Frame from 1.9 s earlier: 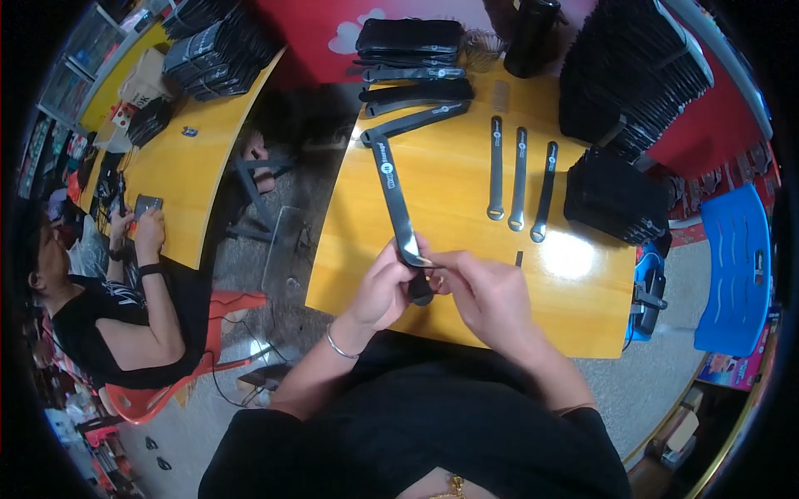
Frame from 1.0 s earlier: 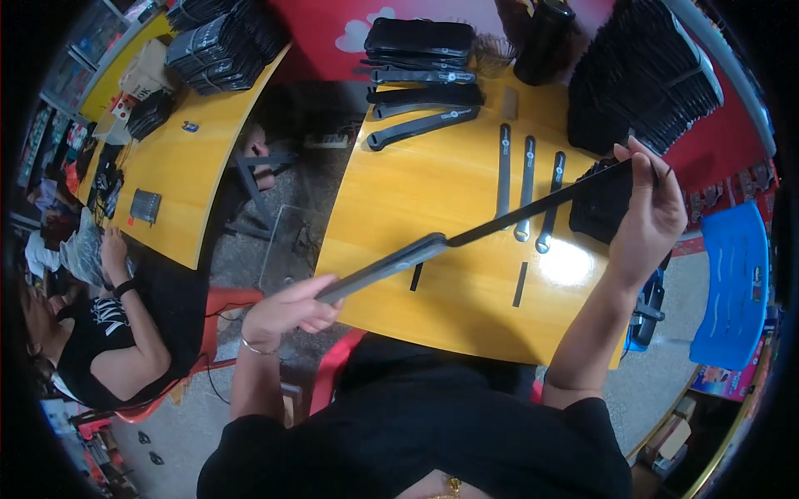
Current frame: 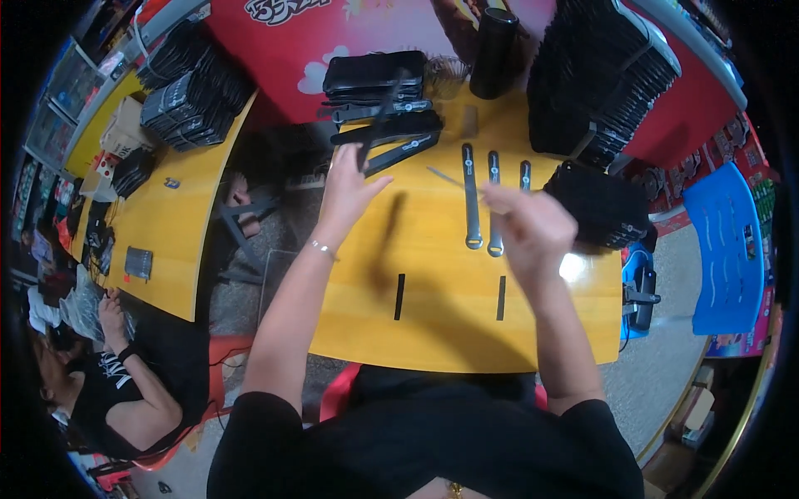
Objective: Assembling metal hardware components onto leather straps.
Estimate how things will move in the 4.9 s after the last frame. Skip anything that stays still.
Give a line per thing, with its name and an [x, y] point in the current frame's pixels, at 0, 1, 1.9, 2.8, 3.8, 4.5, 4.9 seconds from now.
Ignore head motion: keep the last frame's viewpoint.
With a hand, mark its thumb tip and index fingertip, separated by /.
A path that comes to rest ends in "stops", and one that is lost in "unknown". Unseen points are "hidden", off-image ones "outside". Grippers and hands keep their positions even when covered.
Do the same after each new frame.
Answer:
bundle of black logo straps: [380, 120] [336, 147] [324, 252] [310, 318] [313, 323] [368, 243] [458, 295]
black logo strap: [472, 190] [447, 198] stops
thin pale stick tool: hidden [490, 220] hidden [411, 299] [406, 293] [429, 294] [466, 278]
stack of black logo straps: [397, 153] [380, 146] stops
left hand: [388, 175]/[366, 153] [358, 165]/[366, 181] [383, 278]/[372, 249] [396, 292]/[370, 279] [394, 288]/[361, 280] [418, 300]/[411, 290] [431, 337]/[416, 341]
right hand: [502, 201]/[494, 188] [462, 212]/[466, 196] [443, 276]/[434, 253] [431, 307]/[413, 280] [413, 296]/[406, 272] [434, 297]/[426, 286] [490, 247]/[479, 237]

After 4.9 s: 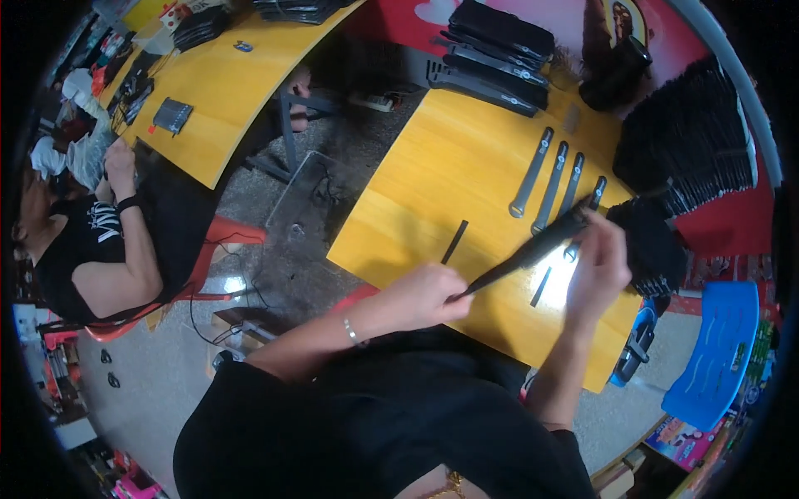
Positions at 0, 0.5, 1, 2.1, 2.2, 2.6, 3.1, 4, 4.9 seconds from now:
bundle of black logo straps: [514, 262] [422, 195] [377, 201] [404, 151] [402, 151] [389, 163] [364, 210] [368, 257] [381, 228]
black logo strap: [522, 256] [430, 210] [627, 192] [501, 160] stops
thin pale stick tool: [539, 248] [597, 246] [652, 244] [495, 191] [486, 202] [464, 240] [467, 235] [466, 232] [473, 217]
left hand: [474, 292]/[454, 292] [441, 214]/[454, 219] [375, 238]/[377, 245] [425, 193]/[436, 173] [433, 198]/[439, 174] [453, 215]/[444, 180] [462, 226]/[446, 198] [457, 225]/[441, 208] [464, 223]/[450, 200]
right hand: [568, 229]/[564, 216] [490, 277]/[498, 244] [678, 203]/[681, 188] [502, 202]/[497, 176] [496, 218]/[493, 185] [478, 252]/[478, 218] [487, 256]/[482, 224] [471, 241]/[471, 216] [479, 226]/[486, 203]

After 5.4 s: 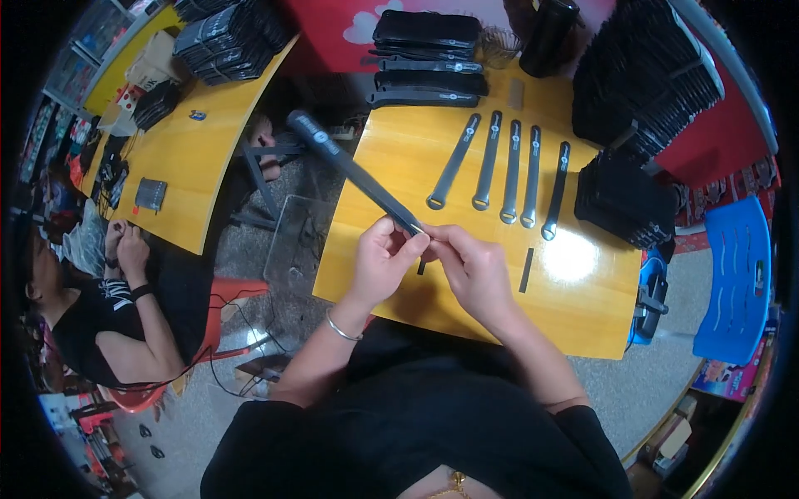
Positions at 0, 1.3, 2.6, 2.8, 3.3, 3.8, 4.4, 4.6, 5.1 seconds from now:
bundle of black logo straps: [365, 181] [388, 203] [291, 218] [306, 210] [313, 201] [324, 211] [319, 274] [337, 303] [347, 260]
black logo strap: hidden [390, 220] [409, 171] [419, 162] [424, 158] stops
thin pale stick tool: [423, 233] [418, 249] [394, 199] [407, 188] [411, 216] [416, 259] [428, 253] [426, 251] [425, 234]
left hand: [428, 232]/[420, 228] [394, 235]/[406, 229] [299, 241]/[324, 222] [317, 240]/[335, 219] [354, 233]/[356, 209] [397, 236]/[382, 207] [414, 242]/[389, 224] [416, 241]/[393, 231] [411, 227]/[392, 215]
right hand: [437, 239]/[433, 226] [416, 244]/[410, 215] [403, 213]/[405, 194] [412, 200]/[416, 182] [417, 221]/[402, 197] [452, 272]/[424, 240] [448, 270]/[433, 230] [437, 265]/[428, 227] [433, 243]/[439, 205]

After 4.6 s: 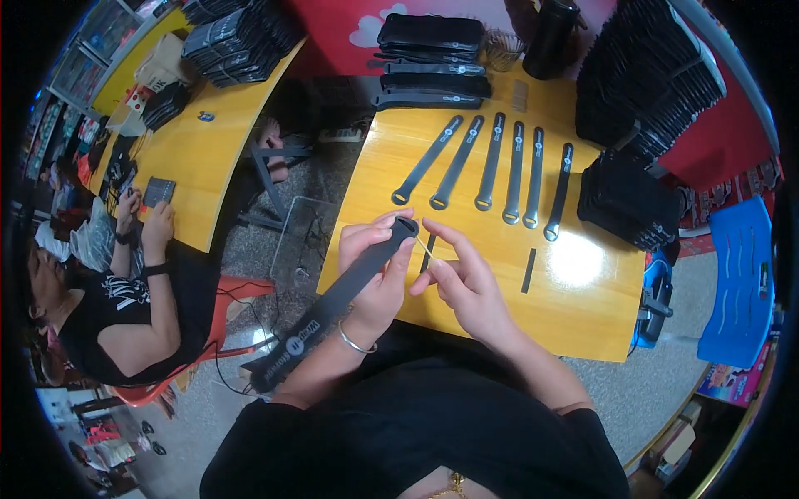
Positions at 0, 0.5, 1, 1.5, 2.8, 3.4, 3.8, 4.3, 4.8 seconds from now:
bundle of black logo straps: [337, 297] [348, 256] [344, 234] [353, 194] [384, 233] [274, 207] [302, 208] [333, 194] [327, 210]
black logo strap: hidden hidden hidden hidden [470, 131] [381, 152] [396, 155] stops
thin pale stick tool: [426, 248] [426, 232] [411, 228] [418, 232] hidden [370, 178] [380, 181] [403, 263] [421, 250]
left hand: [415, 238]/[393, 228] [411, 225]/[393, 213] [404, 226]/[395, 209] [425, 239]/[422, 243] [367, 271]/[381, 263] [281, 228]/[303, 214] [299, 222]/[326, 207] [355, 214]/[374, 194] [404, 236]/[388, 206]
right hand: [437, 262]/[428, 225] [433, 241]/[439, 204] [438, 232]/[425, 212] [434, 241]/[426, 225] [492, 89]/[493, 94] [392, 168]/[378, 162] [399, 177]/[391, 170] [406, 255]/[393, 234] [444, 266]/[432, 230]

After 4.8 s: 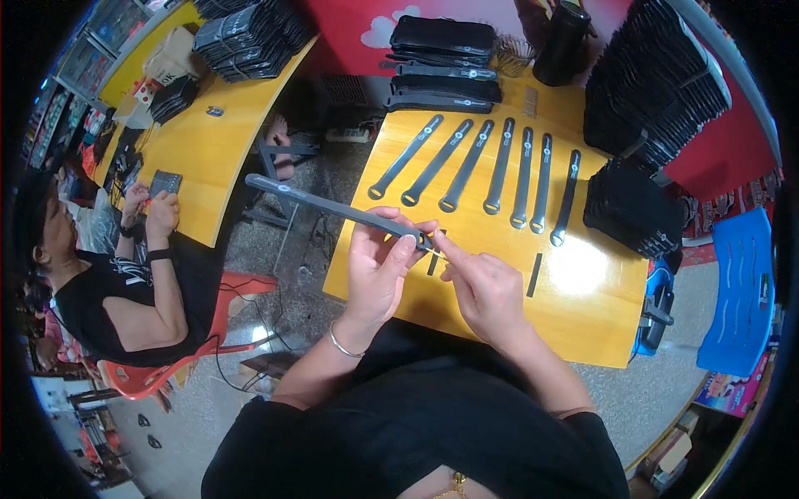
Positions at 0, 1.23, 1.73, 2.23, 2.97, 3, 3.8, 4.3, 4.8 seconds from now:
bundle of black logo straps: [340, 208] [360, 242] [367, 253] [375, 255] [372, 192] [375, 189] [342, 207] [483, 208] [503, 311]
black logo strap: hidden hidden hidden hidden hidden hidden hidden [485, 240] [625, 302]
thin pale stick tool: [432, 251] [436, 238] [440, 238] [446, 227] [434, 237] [434, 237] [436, 267] [475, 291] [670, 295]
left hand: [416, 237]/[400, 207] [422, 228]/[410, 209] [424, 230]/[405, 213] [436, 230]/[422, 216] [445, 244]/[439, 242] [443, 244]/[438, 244] [391, 227]/[401, 229] [468, 262]/[483, 257] [458, 320]/[443, 330]
right hand: [453, 268]/[444, 232] [458, 248]/[455, 239] [446, 244]/[443, 242] [460, 231]/[453, 215] [455, 245]/[447, 230] [454, 246]/[446, 231] [455, 277]/[443, 251] [475, 307]/[481, 269] [671, 296]/[667, 286]

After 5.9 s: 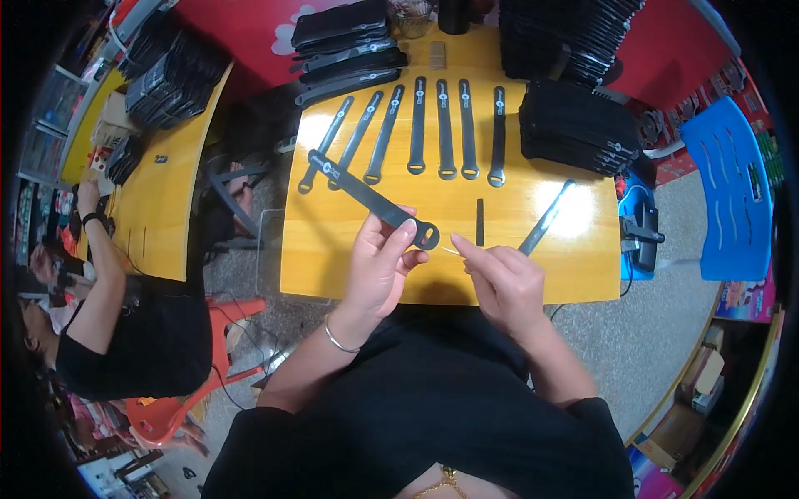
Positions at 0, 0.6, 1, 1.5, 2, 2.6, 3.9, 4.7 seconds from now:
bundle of black logo straps: [372, 200] [354, 232] [351, 234] [351, 234] [352, 237] [349, 245] [335, 188] [358, 189]
thin pale stick tool: [453, 252] [430, 246] [433, 243] [433, 241] [432, 235] [434, 238] [423, 221] [428, 242]
left hand: [412, 220]/[411, 207] [405, 217]/[392, 227] [405, 215]/[392, 228] [407, 215]/[393, 225] [409, 220]/[401, 202] [412, 225]/[398, 203] [429, 227]/[428, 223] [417, 236]/[415, 233]
right hand: [477, 260]/[461, 237] [467, 253]/[448, 234] [468, 258]/[446, 233] [468, 254]/[449, 231] [466, 249]/[448, 227] [451, 248]/[444, 233] [444, 230]/[437, 214] [467, 247]/[453, 234]

